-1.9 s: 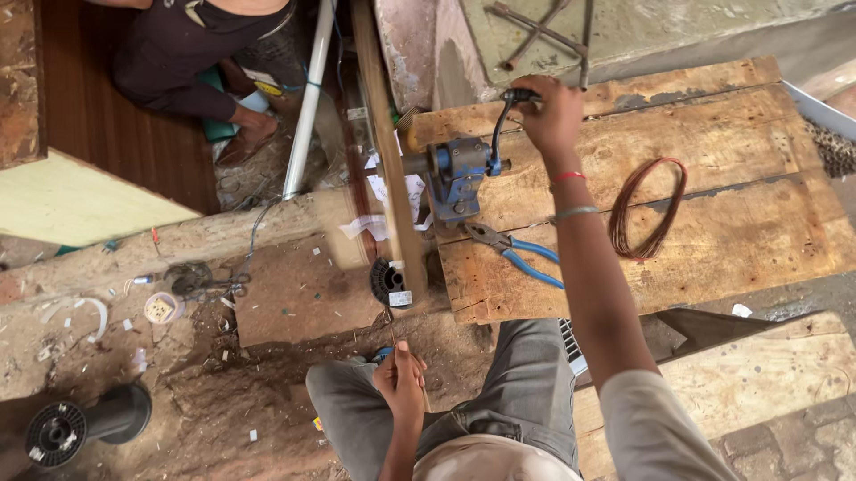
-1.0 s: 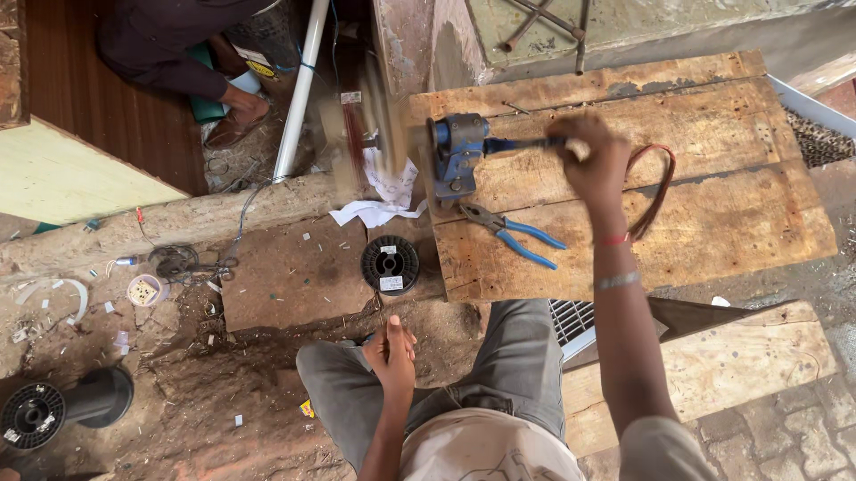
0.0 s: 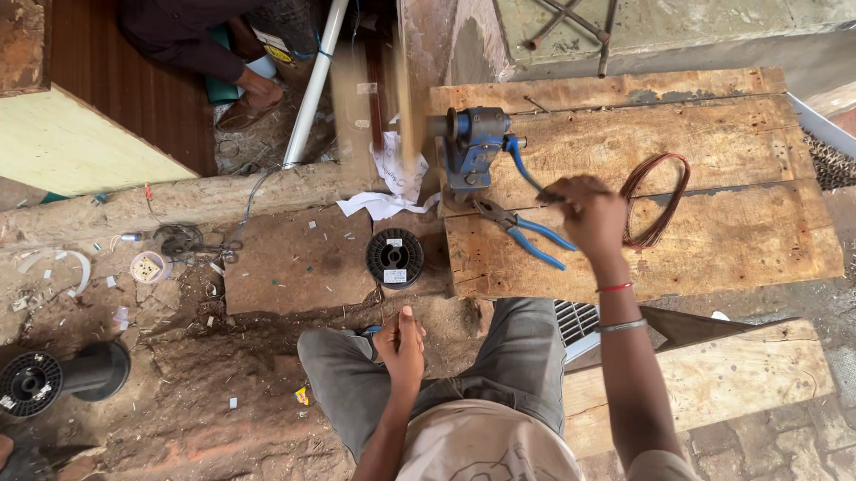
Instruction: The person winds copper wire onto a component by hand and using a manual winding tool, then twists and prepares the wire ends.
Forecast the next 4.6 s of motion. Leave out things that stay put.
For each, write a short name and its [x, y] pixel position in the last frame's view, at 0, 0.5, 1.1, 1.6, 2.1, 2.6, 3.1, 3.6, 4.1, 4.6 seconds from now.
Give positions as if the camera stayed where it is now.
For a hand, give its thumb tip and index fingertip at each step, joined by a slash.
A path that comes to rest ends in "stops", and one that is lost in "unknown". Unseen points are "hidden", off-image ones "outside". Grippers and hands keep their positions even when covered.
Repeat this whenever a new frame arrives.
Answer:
blue crank handle with black grip: [539, 190] [523, 82] [531, 198] [533, 77] [513, 181] [551, 116] [523, 135] [554, 170] [518, 96] [533, 196]
wooden winding frame with pegs: [399, 123] [410, 131] [404, 129] [413, 123] [399, 131] [412, 125] [413, 136] [417, 129] [406, 129] [410, 124]
right hand: [554, 198]/[550, 191] [537, 81]/[530, 66] [542, 204]/[538, 201] [547, 79]/[544, 59] [525, 191]/[516, 182] [572, 110]/[572, 98] [513, 139]/[526, 119] [568, 173]/[570, 161] [524, 88]/[516, 84] [549, 202]/[541, 197]

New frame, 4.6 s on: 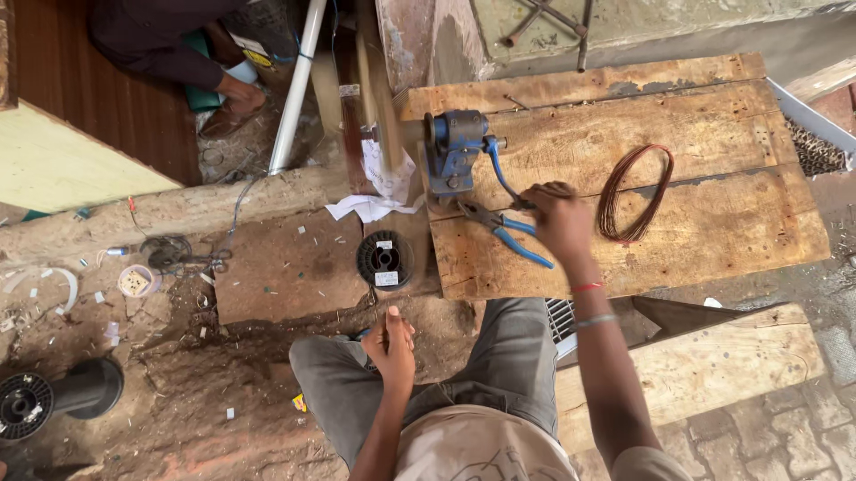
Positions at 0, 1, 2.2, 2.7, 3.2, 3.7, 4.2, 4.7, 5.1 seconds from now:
blue crank handle with black grip: [514, 195] [498, 182] [500, 165] [496, 173] [502, 180] stops
wooden winding frame with pegs: [383, 128] [384, 124] [389, 135] [387, 135] [386, 140] [387, 150] [389, 160] [390, 159] [397, 163]
copper wire coil: [353, 127] [346, 110] [355, 132] [350, 163] stops
left hand: [392, 311]/[404, 338] [393, 311]/[404, 335] [377, 249]/[382, 280] [337, 216]/[314, 186] [373, 155]/[366, 130] [341, 123]/[339, 108] [335, 138]/[334, 112] [337, 140]/[337, 131] [336, 139]/[337, 124]
right hand: [529, 200]/[522, 196] [511, 188]/[502, 178] [506, 168]/[495, 162] [485, 171]/[484, 147] [389, 60]/[375, 66] [359, 117]/[359, 117] [346, 136]/[355, 122] [348, 119]/[346, 120] [352, 119]/[349, 117]

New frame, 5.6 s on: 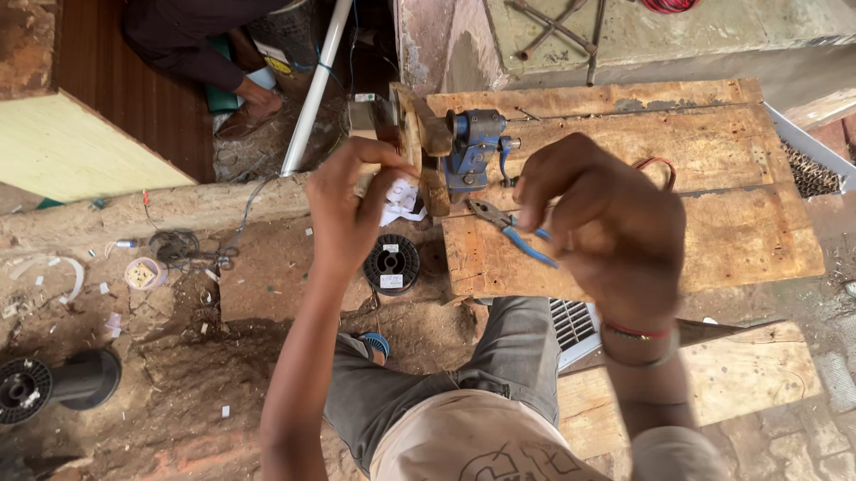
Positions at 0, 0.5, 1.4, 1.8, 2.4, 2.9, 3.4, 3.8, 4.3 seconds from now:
wooden winding frame with pegs: [421, 142] [413, 110] stops
copper wire coil: [392, 139] [392, 139] [392, 139] [389, 115] [378, 125] [374, 115] [343, 134] [392, 234] [422, 279]
left hand: [402, 165]/[393, 162] [308, 193]/[327, 192] [351, 139]/[354, 136] [408, 58]/[396, 75] [403, 34]/[389, 63] [385, 19]/[372, 58] [313, 17]/[320, 30] [362, 216]/[362, 251] [418, 262]/[415, 261]
right hand: [549, 261]/[560, 250] [476, 278]/[472, 278] [440, 226]/[448, 216] [398, 190]/[395, 201] [389, 182]/[356, 180] [380, 185]/[361, 182] [363, 188]/[355, 184] [398, 236]/[396, 244] [427, 276]/[437, 255]

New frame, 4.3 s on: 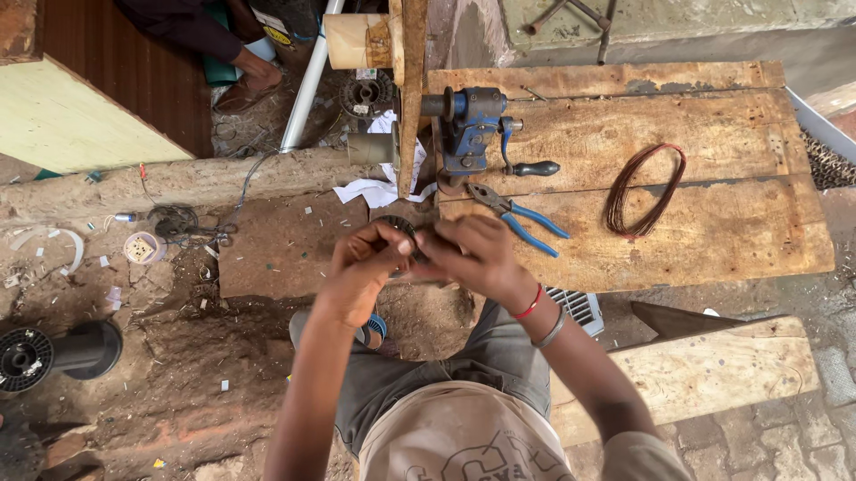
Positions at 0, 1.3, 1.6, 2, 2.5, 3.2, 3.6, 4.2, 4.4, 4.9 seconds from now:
blue crank handle with black grip: [516, 168] [516, 168] [516, 168] [516, 168] [516, 168] [515, 161] [516, 165] [531, 137] [543, 110] [516, 74]
wooden winding frame with pegs: [409, 80] [409, 80] [409, 80] [409, 80] [409, 80] [407, 85] [406, 113] [410, 111] [410, 110] [408, 122]
copper wire coil: [408, 265] [422, 288] [430, 284] [439, 294] [456, 264] [642, 179] stops
left hand: [406, 246]/[404, 244] [423, 255]/[427, 239] [419, 258]/[420, 254] [415, 261]/[420, 264] [363, 205]/[374, 190] [385, 87]/[322, 46] [387, 249]/[400, 263] [398, 277]/[410, 298] [395, 278]/[408, 300] [390, 272]/[403, 303]
right hand: [413, 262]/[424, 240] [441, 235]/[445, 229] [440, 247]/[448, 246] [441, 262]/[449, 272] [557, 307]/[544, 300] [515, 170]/[522, 157] [504, 154]/[507, 164] [523, 124]/[536, 140] [554, 42]/[563, 70] [520, 62]/[519, 49]

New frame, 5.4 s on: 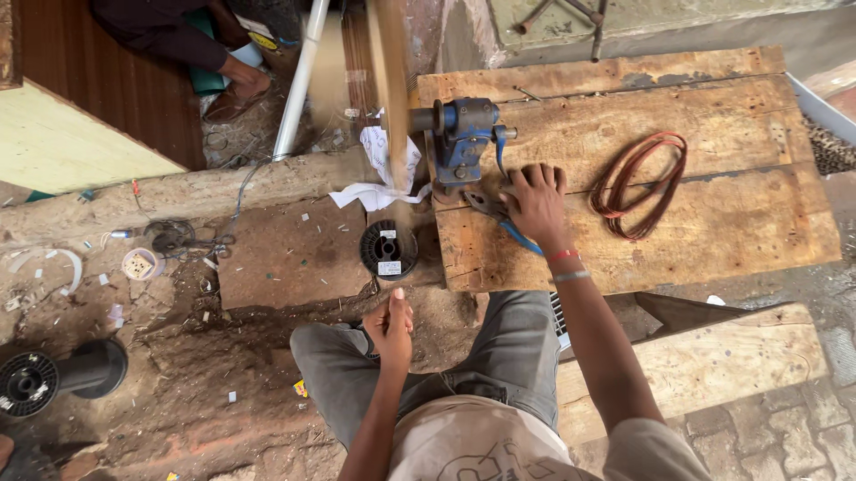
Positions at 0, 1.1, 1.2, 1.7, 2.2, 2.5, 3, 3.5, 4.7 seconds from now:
blue crank handle with black grip: [510, 182] [509, 119] [509, 150] [554, 137] [506, 90] [508, 170] [548, 96] [512, 121] [514, 126]
copper wire coil: hidden [359, 116] [357, 114] [366, 106] [356, 111] [354, 106] [360, 99] [360, 120] [352, 101]
right hand: [505, 193]/[513, 175] [516, 128]/[500, 116] [514, 153]/[502, 149] [577, 139]/[565, 125] [511, 90]/[510, 84] [525, 182]/[513, 175] [564, 95]/[563, 81] [510, 130]/[506, 113] [516, 132]/[504, 119]

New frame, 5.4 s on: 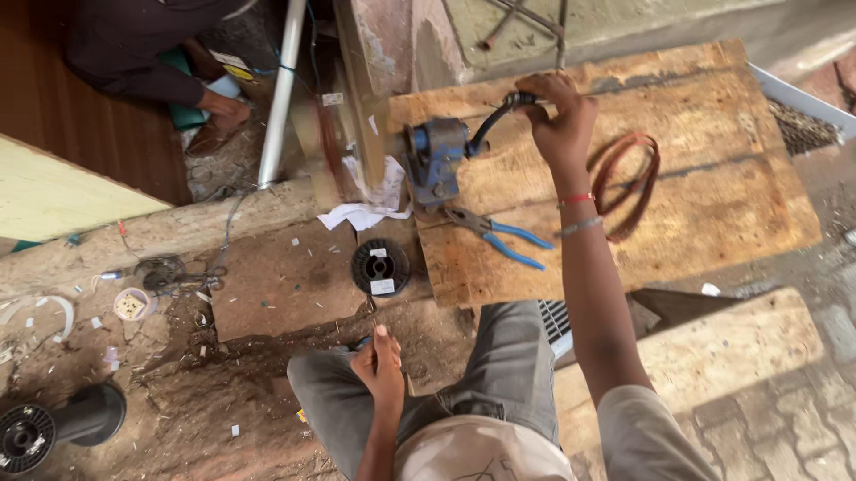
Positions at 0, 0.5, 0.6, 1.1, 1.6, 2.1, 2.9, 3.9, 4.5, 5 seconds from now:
blue crank handle with black grip: [507, 106] [483, 140] [485, 184] [516, 126] [483, 133] [517, 181] [483, 182] [485, 138] [525, 140] [484, 130]
wooden winding frame with pegs: [364, 134] [366, 140] [371, 148] [361, 141] [368, 145] [372, 146] [364, 147] [367, 148] [375, 148] [367, 144]
right hand: [526, 103]/[522, 84] [485, 146]/[480, 137] [495, 185]/[484, 184] [538, 114]/[528, 110] [486, 143]/[478, 129] [543, 174]/[528, 175] [497, 184]/[487, 180] [491, 144]/[475, 135] [540, 126]/[534, 121] [485, 132]/[480, 119]

